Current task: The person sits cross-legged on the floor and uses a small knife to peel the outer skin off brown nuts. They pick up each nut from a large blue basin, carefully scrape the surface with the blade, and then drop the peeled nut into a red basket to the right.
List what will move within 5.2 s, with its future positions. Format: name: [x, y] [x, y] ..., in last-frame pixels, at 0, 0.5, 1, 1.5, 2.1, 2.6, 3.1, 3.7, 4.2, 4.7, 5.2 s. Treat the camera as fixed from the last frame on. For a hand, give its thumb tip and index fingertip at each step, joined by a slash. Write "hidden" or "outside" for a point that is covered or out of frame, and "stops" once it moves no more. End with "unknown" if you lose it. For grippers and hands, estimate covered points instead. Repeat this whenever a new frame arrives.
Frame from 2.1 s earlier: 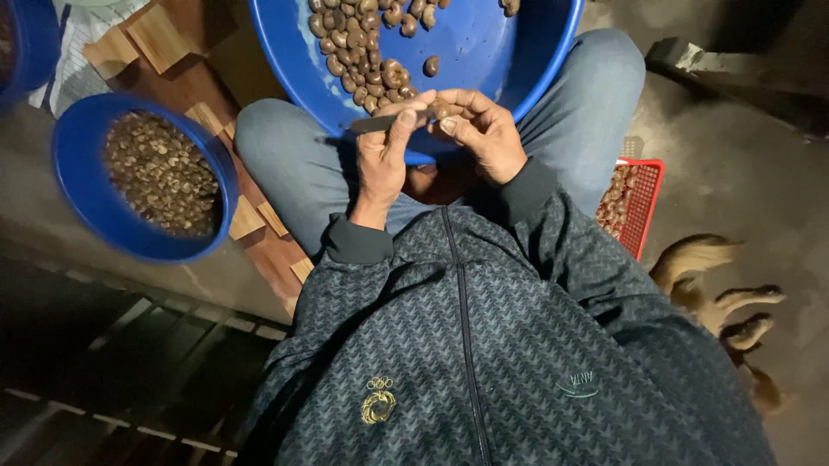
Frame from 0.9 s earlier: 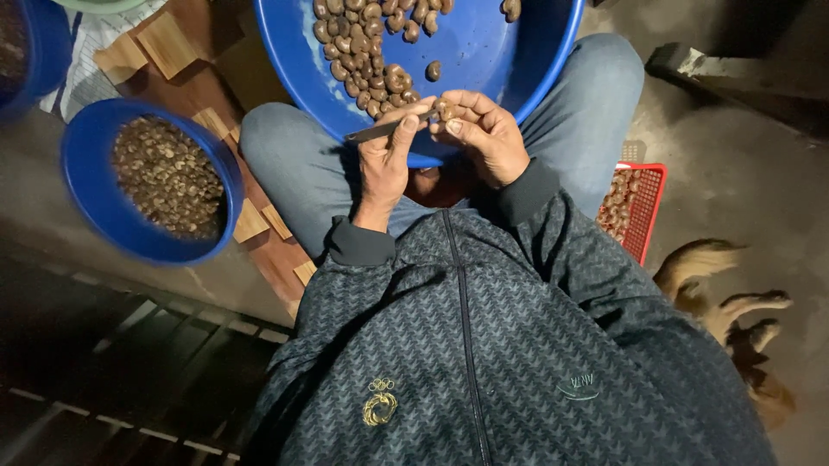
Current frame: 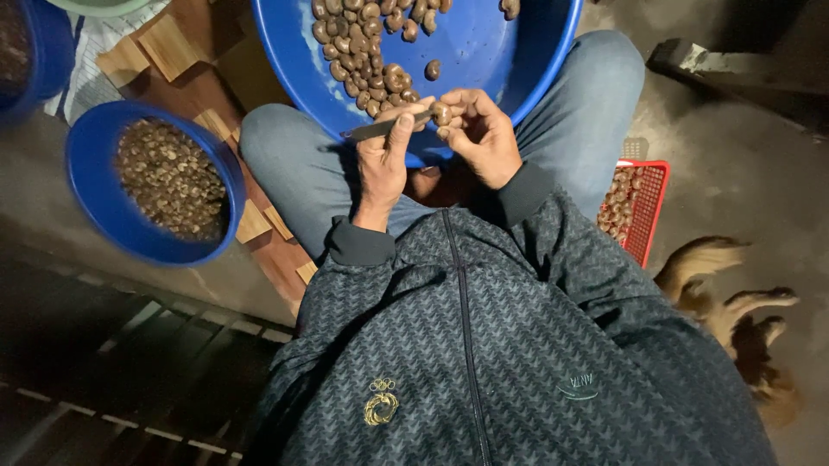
small knife: [387, 126] [390, 124] [391, 125] [388, 123] [391, 123] [390, 119] [379, 114] [361, 112] [351, 119] [360, 117] [366, 124]
left hand: [410, 114]/[426, 107] [413, 116]/[428, 111] [413, 116]/[429, 115] [410, 113]/[427, 113] [416, 116]/[431, 117] [413, 108]/[428, 107] [390, 108]/[401, 94] [374, 103]/[392, 94] [353, 107]/[385, 99] [374, 110]/[391, 96] [379, 113]/[403, 106]
right hand: [440, 130]/[445, 97] [440, 128]/[439, 100] [440, 124]/[437, 102] [437, 129]/[437, 103] [437, 131]/[439, 104] [446, 125]/[445, 104] [665, 116]/[678, 103] [655, 135]/[667, 131] outside outside [469, 14]/outside

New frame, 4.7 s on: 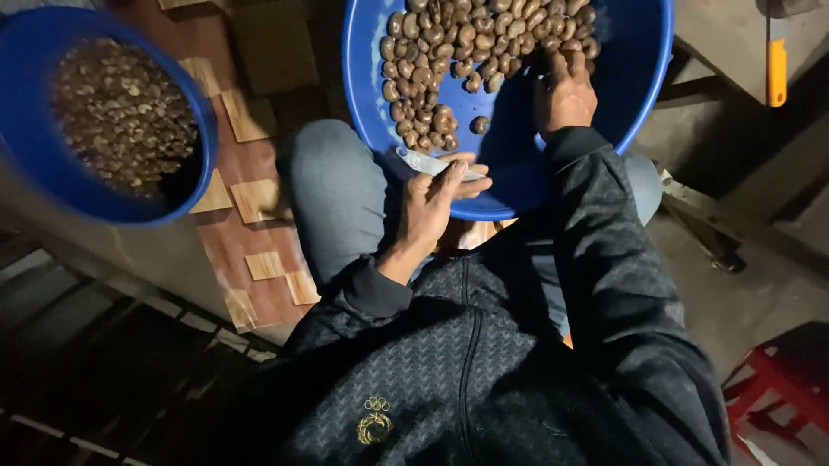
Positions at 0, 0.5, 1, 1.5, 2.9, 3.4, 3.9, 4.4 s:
small knife: [438, 167] [439, 174] [459, 188] [465, 198] stops
left hand: [459, 169]/[471, 158] [462, 174]/[475, 168] [491, 186]/[507, 180] [495, 199]/[512, 194] [491, 203]/[507, 201] stops
right hand: [542, 81]/[549, 47] [530, 95]/[544, 80] [500, 195]/[505, 180] [505, 198]/[510, 183] [504, 208]/[510, 183] [497, 210]/[508, 181] stops

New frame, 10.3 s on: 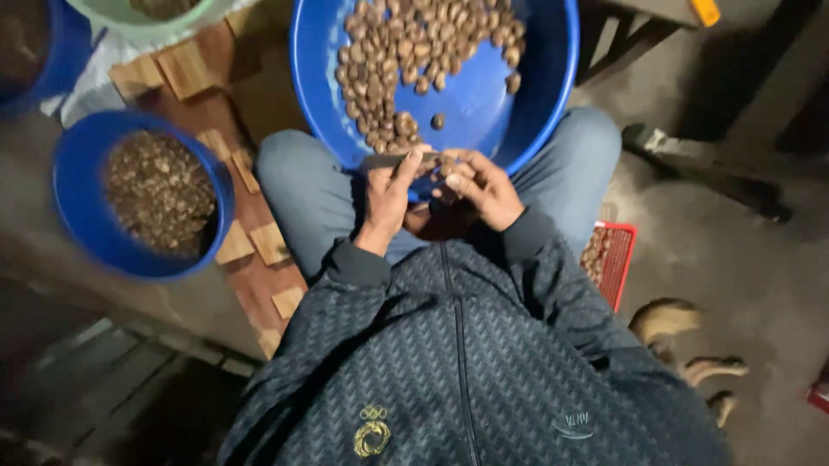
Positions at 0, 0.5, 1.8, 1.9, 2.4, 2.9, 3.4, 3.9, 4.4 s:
few brown nuts: [443, 167] [451, 161] [453, 158] [453, 155] stops
left hand: [424, 154]/[431, 151] [426, 155]/[437, 150] [433, 159]/[441, 151] [433, 158]/[440, 149] [432, 159]/[440, 144] [435, 160]/[440, 146] stops
right hand: [450, 181]/[445, 153] [452, 174]/[447, 149] [453, 174]/[448, 146] [456, 169]/[447, 144] [464, 162]/[442, 150] [465, 163]/[444, 154] [465, 163]/[442, 158] [460, 166]/[449, 150] [455, 166]/[449, 152]

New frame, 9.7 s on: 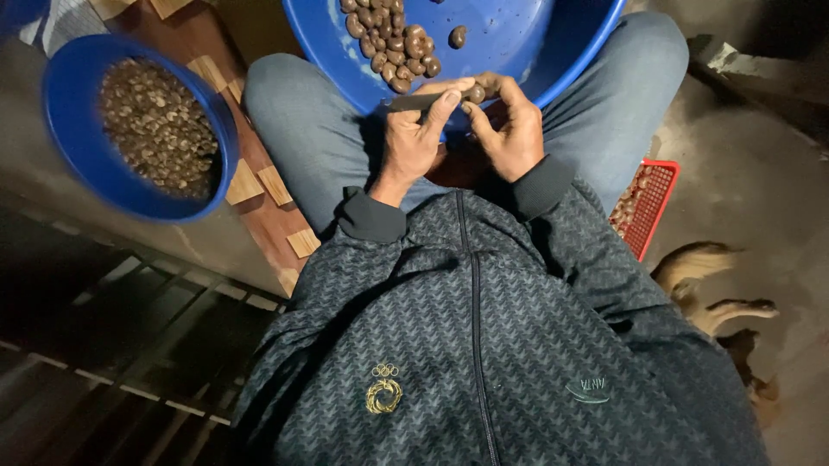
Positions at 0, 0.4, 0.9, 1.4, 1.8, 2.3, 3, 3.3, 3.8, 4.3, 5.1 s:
small knife: [424, 101] [423, 101] [416, 95] [413, 95] [424, 98] [411, 91] [399, 84] [383, 83] [379, 88] [377, 95] [426, 108]
few brown nuts: [474, 93] [475, 97] [486, 92] [482, 90] [491, 90] [714, 106] hidden hidden hidden hidden hidden
brown nut: [457, 36] [457, 36] [457, 36] [457, 36] [457, 36] [457, 36] [457, 36] [457, 36] [476, 19] [475, 42] [475, 91]
left hand: [455, 98]/[464, 86] [456, 99]/[463, 89] [446, 92]/[459, 81] [441, 93]/[452, 80] [454, 96]/[465, 85] [438, 85]/[452, 81] [424, 82]/[435, 69] [407, 76]/[419, 63] [403, 77]/[416, 66] [409, 78]/[426, 67] [454, 103]/[464, 98]
right hand: [469, 109]/[477, 83] [462, 111]/[474, 91] [468, 106]/[485, 95] [471, 104]/[488, 94] [478, 105]/[496, 86] [693, 108]/[726, 102] [696, 135]/[709, 125] [530, 0]/outside [461, 46]/[458, 14] [458, 56]/[465, 30] [466, 107]/[476, 82]

